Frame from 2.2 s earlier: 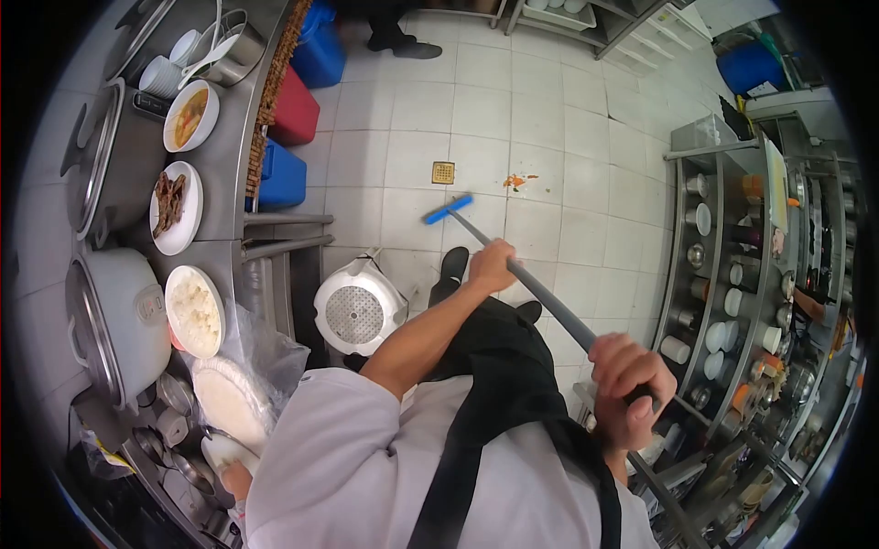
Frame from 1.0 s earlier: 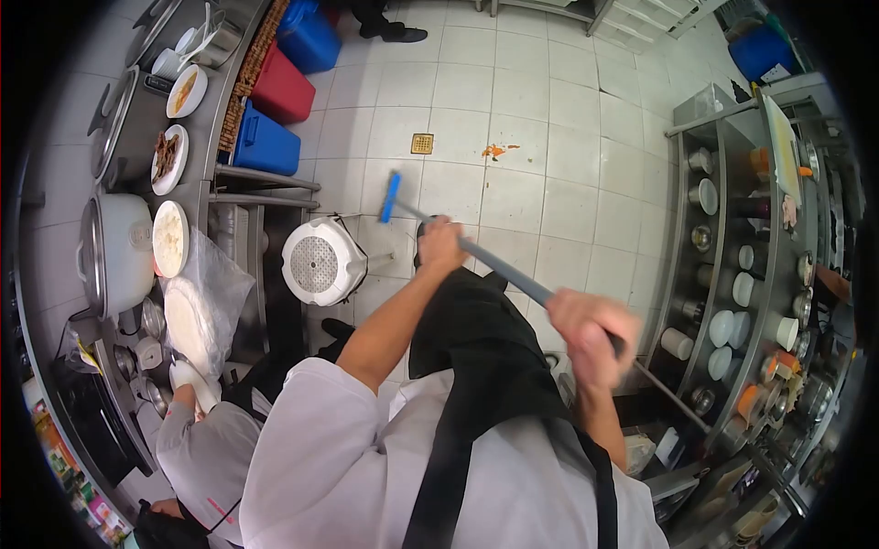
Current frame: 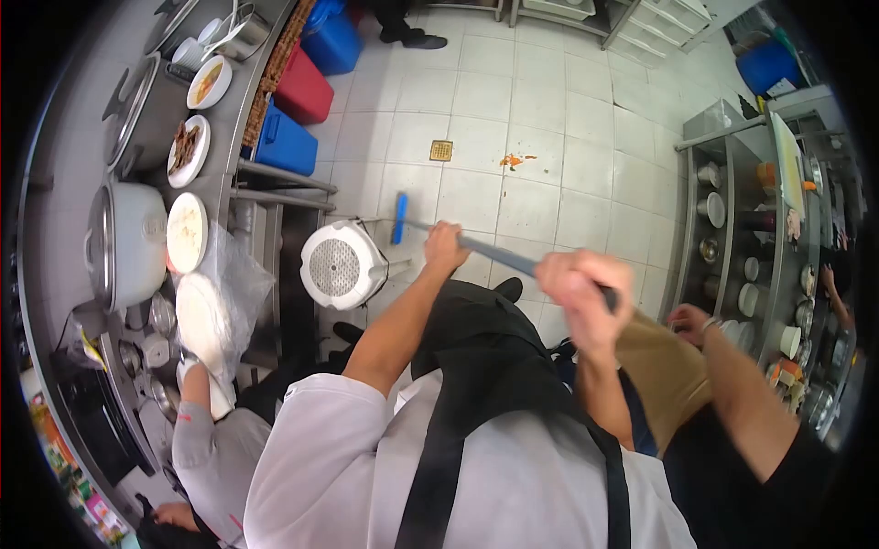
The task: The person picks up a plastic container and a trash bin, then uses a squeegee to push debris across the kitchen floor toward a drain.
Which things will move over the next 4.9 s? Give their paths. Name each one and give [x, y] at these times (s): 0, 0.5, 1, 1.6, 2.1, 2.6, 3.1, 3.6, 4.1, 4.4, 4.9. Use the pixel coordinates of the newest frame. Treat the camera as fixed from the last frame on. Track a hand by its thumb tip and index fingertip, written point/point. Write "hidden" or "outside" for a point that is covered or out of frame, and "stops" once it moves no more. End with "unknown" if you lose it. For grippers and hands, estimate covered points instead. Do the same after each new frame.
blue squeegee broom with grey handle: [478, 247] [476, 202] [406, 159] [495, 220] [506, 232] [454, 186] [467, 177] [471, 222] [388, 225] [410, 258] [423, 218]
left hand: [469, 247]/[462, 240] [487, 224]/[488, 215] [412, 172]/[410, 162] [498, 245]/[494, 236] [507, 247]/[503, 236] [510, 252]/[511, 238] [538, 186]/[530, 184] [500, 218]/[503, 203] [365, 234]/[363, 216] [330, 318]/[345, 305] [365, 273]/[373, 262]
right hand: [572, 278]/[575, 297] [541, 234]/[543, 272] [431, 169]/[427, 189] [514, 262]/[526, 286] [551, 278]/[549, 307] [503, 235]/[514, 265] [522, 143]/[544, 178] [427, 238]/[459, 237] [418, 241]/[421, 213] [404, 220]/[393, 229] [422, 201]/[421, 208]

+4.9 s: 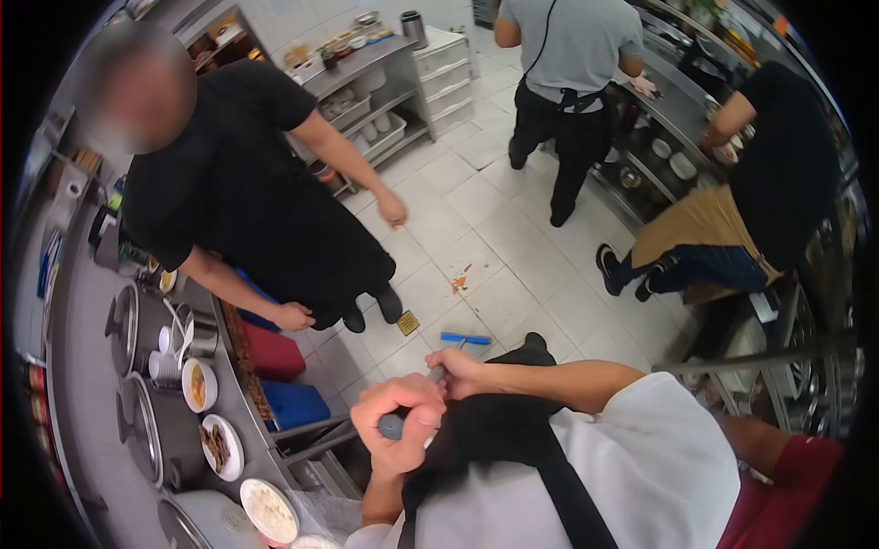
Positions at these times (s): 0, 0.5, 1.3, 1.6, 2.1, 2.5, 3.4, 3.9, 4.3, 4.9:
blue squeegee broom with grey handle: [438, 372] [442, 204] [488, 60] [501, 101] [525, 121] [521, 120] [571, 241] [589, 236] [600, 189] [604, 174]
left hand: [434, 409]/[433, 408] [511, 116]/[506, 123] [501, 22]/[498, 28] [504, 107]/[501, 106] [531, 144]/[528, 142] [519, 148]/[516, 148] [570, 246]/[560, 241] [581, 245]/[575, 240] [590, 209]/[583, 207] [593, 200]/[586, 195]
right hand: [428, 365]/[432, 370] [475, 207]/[466, 206] [522, 1]/outside [506, 40]/[499, 63] [545, 77]/[546, 85] [546, 69]/[556, 74] [597, 235]/[606, 240] [623, 230]/[630, 231] [635, 152]/[642, 159] [636, 125]/[644, 135]

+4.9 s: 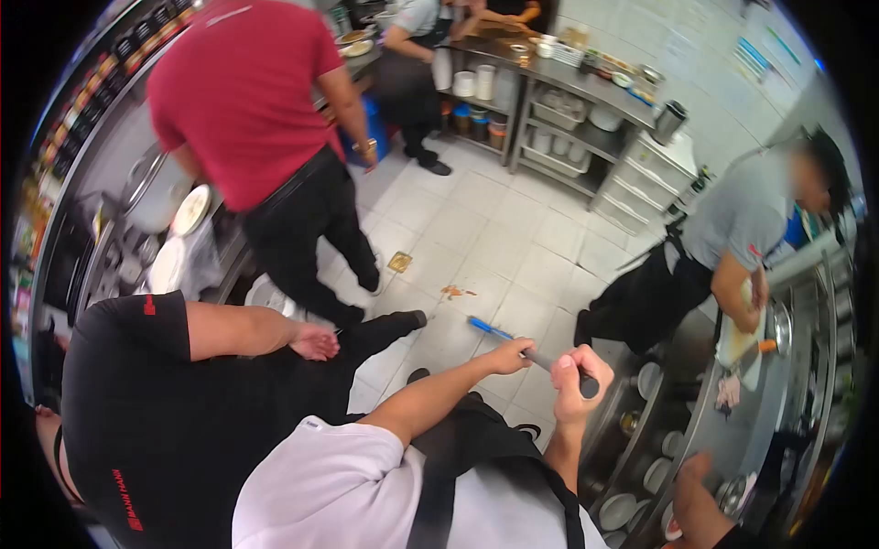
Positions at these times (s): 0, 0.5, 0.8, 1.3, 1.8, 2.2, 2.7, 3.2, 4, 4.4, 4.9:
blue squeegee broom with grey handle: [533, 355] [511, 356] [515, 354] [485, 364] [352, 327] [383, 311] [453, 313] [437, 311] [420, 390] [438, 394] [422, 356]
white plastic stool: [272, 298] [272, 298] [272, 298] [272, 298] [272, 298] [266, 299] [277, 291] [323, 218] stops
left hand: [530, 366]/[531, 356] [521, 363]/[522, 352] [521, 365]/[525, 356] [495, 371]/[501, 362] [388, 353]/[393, 352] [276, 329]/[273, 332] [286, 318]/[267, 318] [323, 277]/[322, 274] [458, 409]/[460, 400] [467, 411]/[469, 406] [449, 380]/[448, 374]
right hand: [566, 356]/[566, 376] [527, 355]/[536, 373] [530, 362]/[537, 375] [468, 376]/[477, 389] [374, 338]/[383, 355] [410, 333]/[411, 356] [517, 276]/[506, 299] [491, 311]/[480, 335] [361, 413]/[378, 424] [405, 398]/[411, 411] [360, 339]/[365, 353]

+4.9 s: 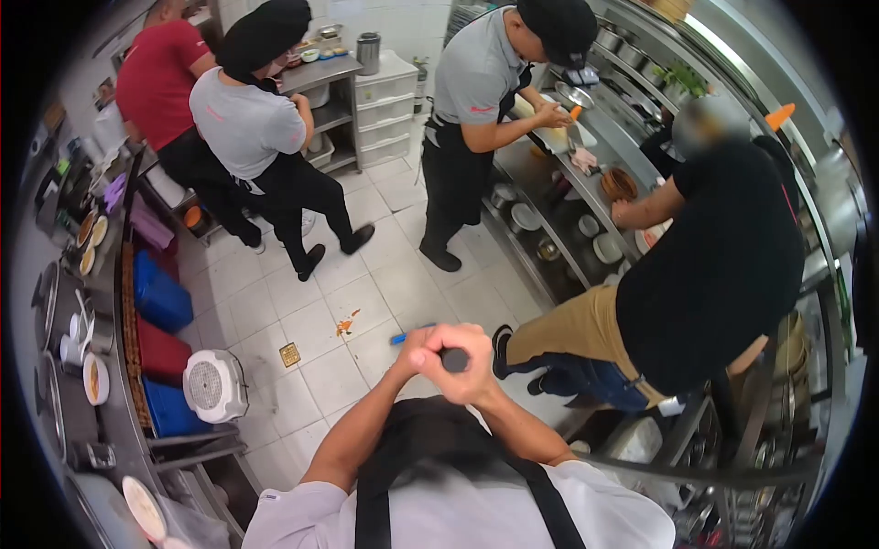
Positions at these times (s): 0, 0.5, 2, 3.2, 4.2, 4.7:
blue squeegee broom with grey handle: [429, 346] [351, 351] [329, 368] [386, 447] [335, 400] [366, 441]
left hand: [446, 350]/[440, 349] [375, 349]/[369, 346] [344, 367]/[340, 362] [391, 418]/[385, 408] [352, 387]/[350, 381] [391, 424]/[388, 418]
right hand: [417, 361]/[431, 364] [350, 396]/[370, 411] [331, 391]/[341, 405] [415, 508]/[424, 515] [331, 446]/[341, 465] [366, 509]/[382, 525]

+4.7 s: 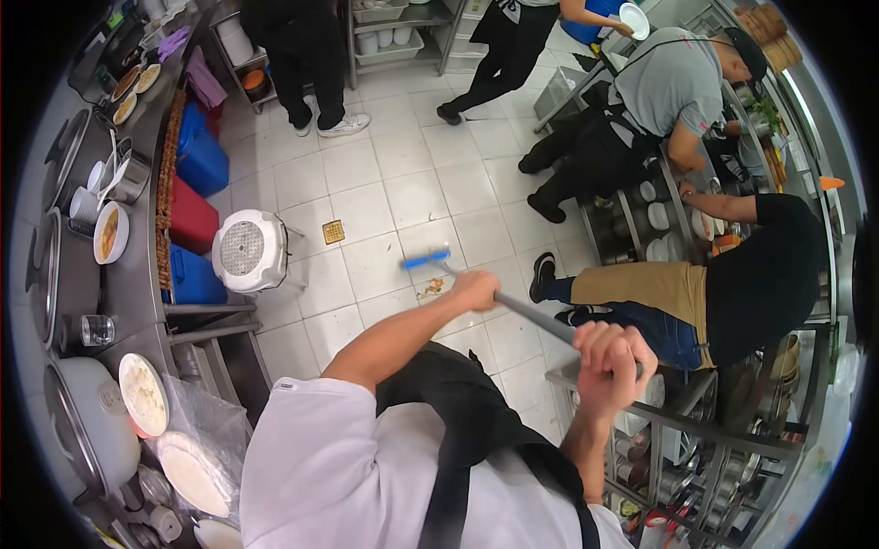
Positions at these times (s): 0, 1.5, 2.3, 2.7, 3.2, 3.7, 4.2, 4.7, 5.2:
blue squeegee broom with grey handle: [511, 303] [484, 359] [502, 373] [534, 431] [479, 447] [437, 497] [389, 479] [525, 477] [548, 461]
left hand: [493, 303]/[488, 297] [475, 353]/[473, 349] [486, 357]/[481, 354] [505, 400]/[499, 396] [458, 421]/[451, 413] [426, 449]/[419, 442] [384, 450]/[377, 449] [505, 440]/[496, 439] [518, 428]/[513, 426]
right hand: [618, 337]/[608, 363] [575, 428]/[571, 441] [581, 433]/[579, 441] [604, 494]/[607, 492] [532, 494]/[535, 496] outside [436, 517]/[442, 517] [582, 534]/[583, 531] [612, 503]/[610, 499]

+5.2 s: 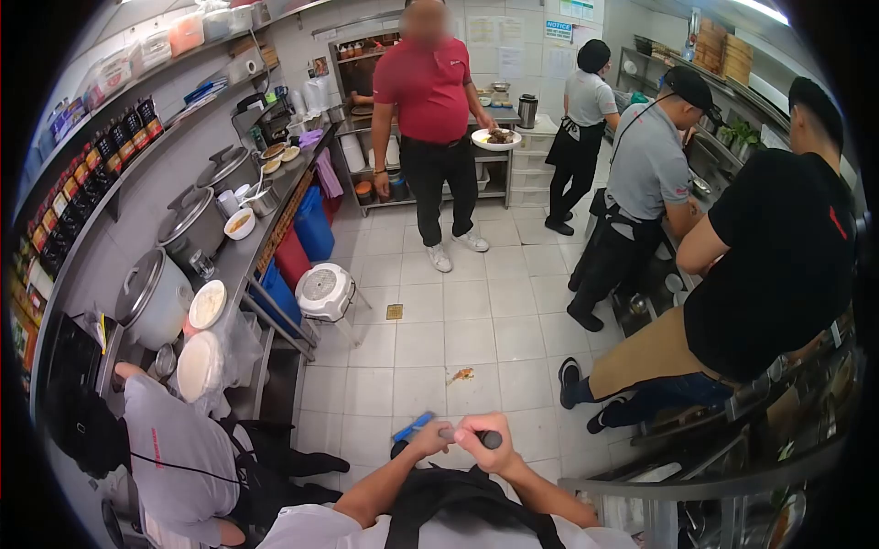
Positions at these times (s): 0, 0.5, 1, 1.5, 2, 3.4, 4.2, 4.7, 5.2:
blue squeegee broom with grey handle: [449, 434] [457, 449] [432, 428] [397, 436] [366, 406] [427, 403] [397, 423] [447, 496] [445, 485]
left hand: [457, 438]/[454, 437] [453, 452]/[457, 447] [451, 430]/[441, 436] [425, 437]/[414, 441] [388, 416]/[385, 411] [443, 415]/[447, 407] [422, 441]/[420, 437] [462, 495]/[461, 492] [458, 488]/[458, 479]
right hand: [459, 433]/[469, 445] [470, 457]/[481, 466] [434, 429]/[451, 435] [367, 450]/[387, 455] [337, 408]/[348, 421] [408, 427]/[406, 445] [365, 452]/[371, 470] outside [426, 521]/[430, 536]

